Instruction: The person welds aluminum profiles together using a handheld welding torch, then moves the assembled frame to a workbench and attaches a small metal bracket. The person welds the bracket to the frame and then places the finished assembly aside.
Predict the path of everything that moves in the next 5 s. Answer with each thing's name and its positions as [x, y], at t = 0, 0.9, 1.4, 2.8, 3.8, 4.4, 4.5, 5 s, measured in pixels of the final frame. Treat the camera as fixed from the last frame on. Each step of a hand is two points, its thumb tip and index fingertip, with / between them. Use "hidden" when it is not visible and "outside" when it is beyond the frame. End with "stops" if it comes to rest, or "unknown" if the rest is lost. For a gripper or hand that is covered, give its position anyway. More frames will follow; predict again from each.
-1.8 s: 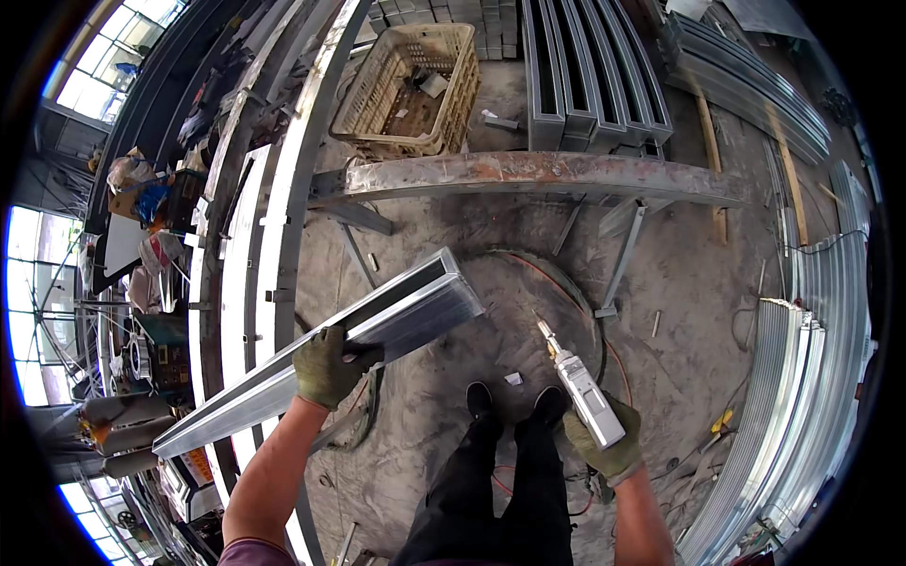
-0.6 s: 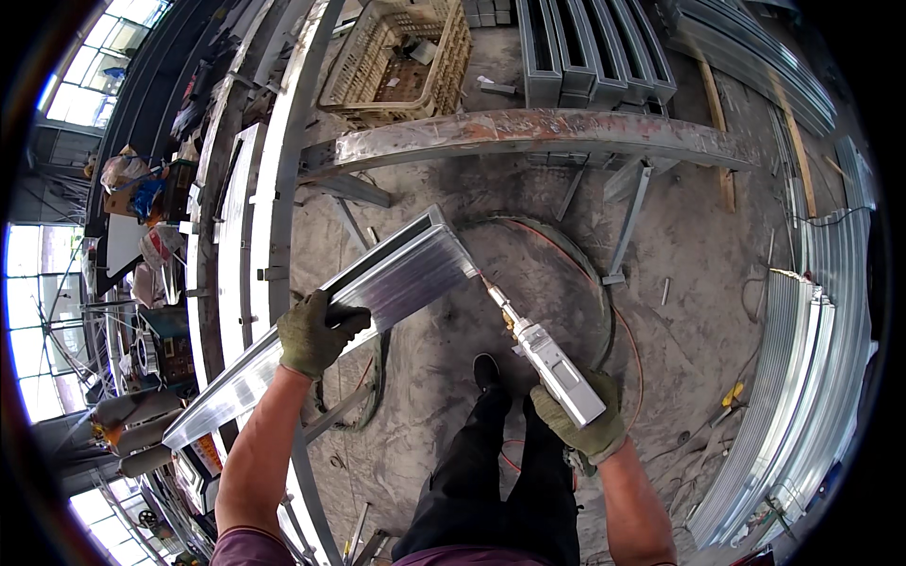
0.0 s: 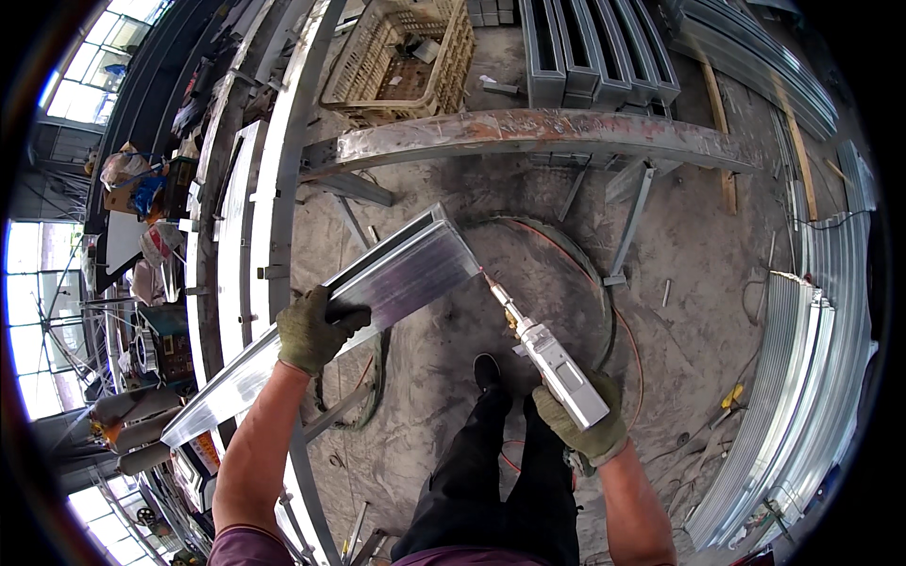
long narrow rectangular metal frame: [314, 323] [314, 323] [314, 324] [295, 363] [291, 371] [302, 354] [303, 357] [310, 376]
handheld laser welding torch: [556, 368] [552, 364] [553, 366] [608, 392] [621, 399] [625, 387] [621, 385] [622, 351]
left hand: [360, 314]/[333, 311] [371, 316]/[338, 311] [367, 314]/[338, 311] [358, 337]/[340, 325] [368, 361]/[335, 306] [387, 354]/[349, 294] [384, 349]/[353, 295] [387, 364]/[345, 334]
right hand: [537, 396]/[548, 375] [535, 394]/[542, 376] [537, 399]/[543, 373] [588, 423]/[596, 410] [602, 430]/[610, 418] [603, 431]/[610, 407] [600, 426]/[607, 401] [620, 391]/[616, 366]

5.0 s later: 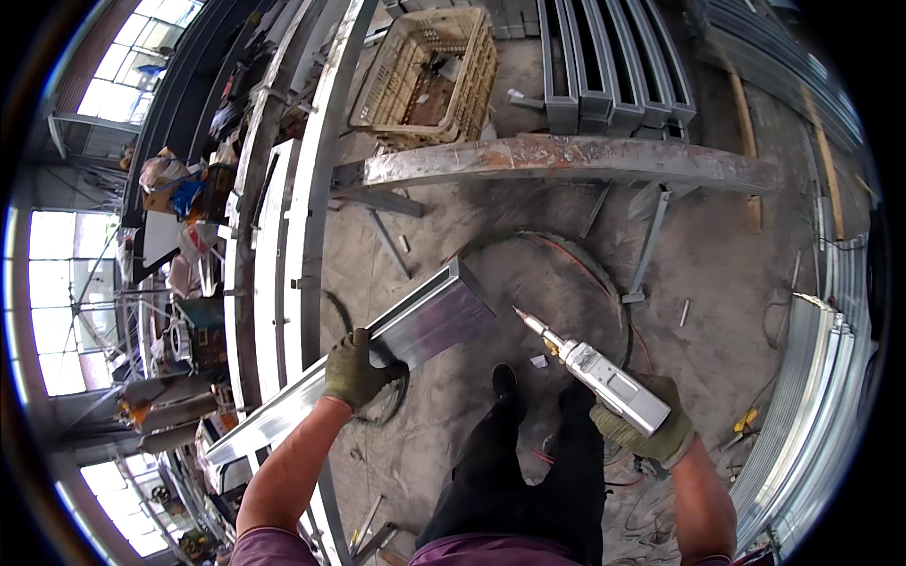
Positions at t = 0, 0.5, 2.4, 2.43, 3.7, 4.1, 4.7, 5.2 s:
handheld laser welding torch: [606, 379] [609, 340] [573, 339] stops
right hand: [599, 416]/[599, 393] [608, 378]/[602, 356] [571, 370]/[562, 357] [572, 370]/[562, 357] [572, 371]/[561, 355] stops

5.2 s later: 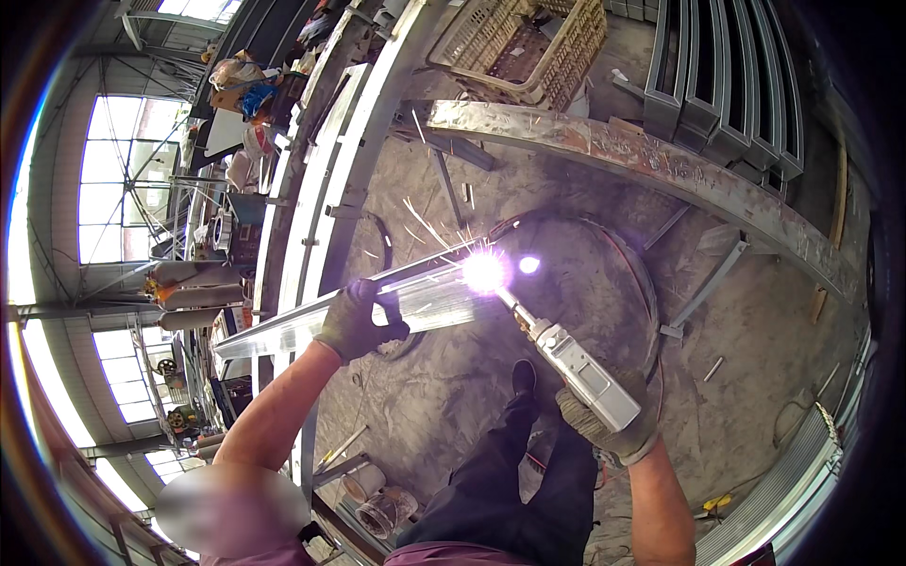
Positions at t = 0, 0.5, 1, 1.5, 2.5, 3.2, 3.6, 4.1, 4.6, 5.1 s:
handheld laser welding torch: [578, 368] [578, 371] [580, 373] [581, 375] [582, 379] [583, 382] [584, 384] stops
right hand: [563, 400]/[566, 376] [562, 406]/[566, 381] [567, 402]/[567, 379] [569, 404]/[569, 381] [574, 408]/[572, 383] [575, 409]/[572, 387] [575, 411]/[573, 387] [587, 405]/[577, 386] [585, 408]/[578, 389] [579, 414]/[577, 392]

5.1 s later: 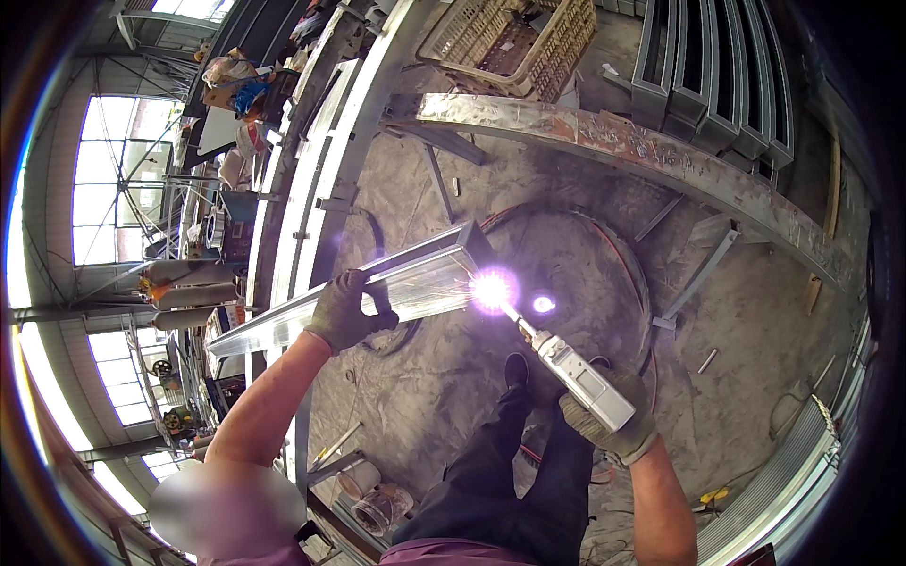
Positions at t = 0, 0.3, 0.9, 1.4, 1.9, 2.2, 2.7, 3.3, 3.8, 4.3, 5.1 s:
handheld laser welding torch: [578, 375] [579, 376] [580, 377] [582, 380] [578, 385] [583, 389] [585, 405] [561, 402] [561, 400] [556, 399] [551, 398]
right hand: [571, 401]/[568, 379] [564, 408]/[568, 383] [569, 403]/[570, 382] [570, 409]/[572, 386] [569, 408]/[582, 394] [572, 412]/[585, 400] [583, 426]/[595, 411] [565, 421]/[563, 398] [567, 414]/[562, 396] [549, 423]/[559, 411] [545, 420]/[552, 410]

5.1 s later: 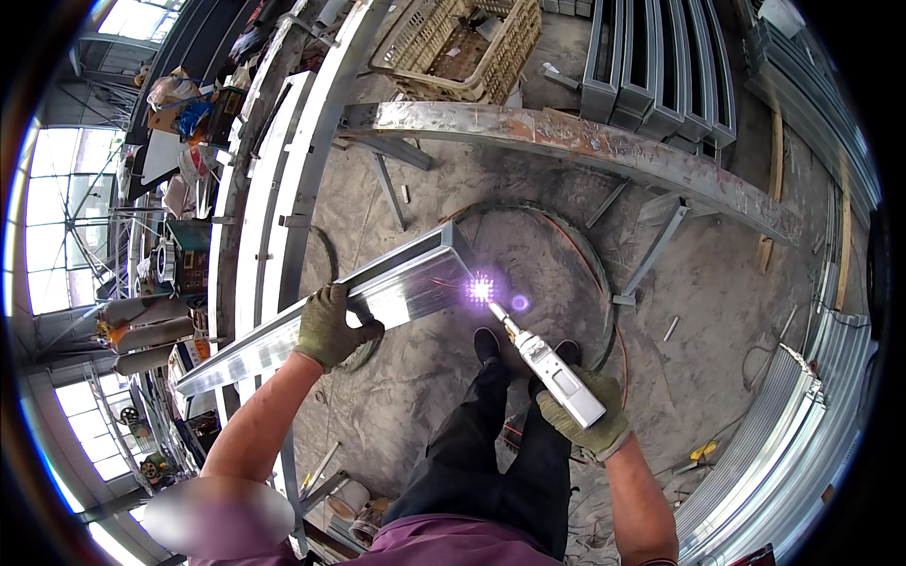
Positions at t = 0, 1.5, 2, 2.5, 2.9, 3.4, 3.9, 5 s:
long narrow rectangular metal frame: [321, 321] [325, 347] [310, 307] [308, 307] [304, 307] [299, 311] [259, 344] [417, 355]
handheld laser welding torch: [555, 375] [640, 326] outside [565, 73] [538, 72] [524, 73] stops
left hand: [376, 331]/[351, 291] [408, 348]/[393, 332] [378, 302]/[363, 289] [373, 309]/[363, 292] [369, 302]/[361, 288] [380, 300]/[367, 276] [293, 357]/[285, 346] [298, 376]/[309, 379]
right hand: [542, 401]/[546, 390] [653, 374]/[671, 348] [570, 31]/[596, 38] [563, 95]/[570, 97] [560, 120]/[566, 117] [591, 200]/[601, 192] [294, 295]/[291, 269] [440, 342]/[446, 332]

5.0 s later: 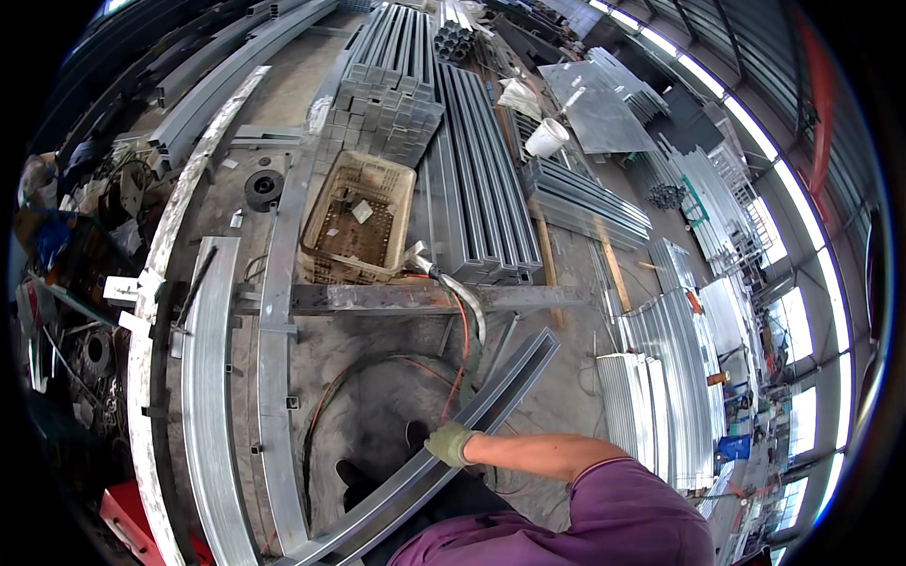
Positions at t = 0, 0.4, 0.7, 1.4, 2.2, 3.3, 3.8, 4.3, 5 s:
long narrow rectangular metal frame: [422, 477] [432, 483] [474, 486] [505, 487] [603, 381] [626, 284] [623, 251] [610, 242] [598, 236]
left hand: outside/[312, 563] [322, 548]/[322, 543] [356, 553]/[349, 547] [383, 513]/[383, 511] [533, 418]/[538, 417] [603, 288]/[603, 294] [617, 251]/[615, 256] [619, 235]/[620, 240] [610, 231]/[610, 235]
right hand: [442, 453]/[438, 447] [451, 460]/[449, 457] [508, 457]/[506, 454] [549, 460]/[541, 454] [621, 364]/[617, 362] [635, 277]/[632, 277] [644, 252]/[639, 252] [654, 245]/[651, 245] [642, 238]/[638, 238]

